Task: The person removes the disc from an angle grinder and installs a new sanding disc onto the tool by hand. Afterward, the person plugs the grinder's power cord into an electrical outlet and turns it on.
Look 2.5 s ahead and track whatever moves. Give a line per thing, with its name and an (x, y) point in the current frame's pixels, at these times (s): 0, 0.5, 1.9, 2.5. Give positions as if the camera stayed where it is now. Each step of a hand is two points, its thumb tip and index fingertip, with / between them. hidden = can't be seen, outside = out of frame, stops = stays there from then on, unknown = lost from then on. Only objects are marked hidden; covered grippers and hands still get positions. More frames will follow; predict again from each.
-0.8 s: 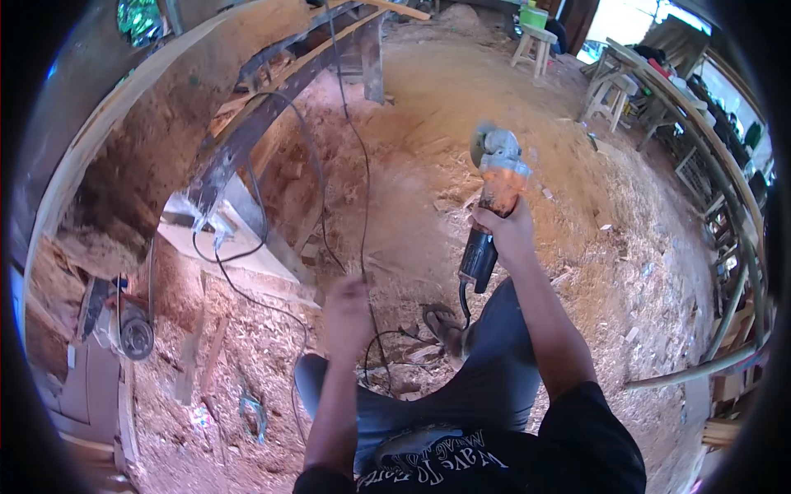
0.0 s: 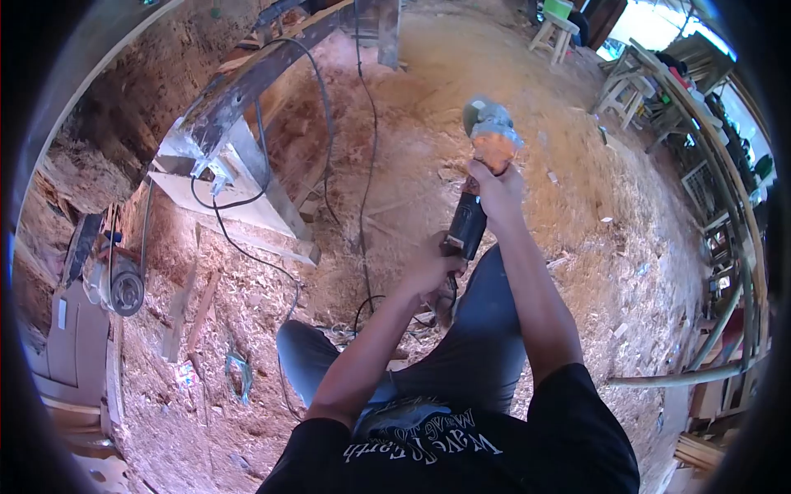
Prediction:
orange and black angle grinder: (483, 173) (486, 169) (499, 174) (455, 161)
left hand: (463, 259)/(461, 248) (456, 257)/(456, 246) (420, 225)/(443, 245) (368, 228)/(377, 245)
right hand: (472, 163)/(479, 159) (473, 163)/(476, 164) (491, 163)/(494, 165) (444, 161)/(453, 160)

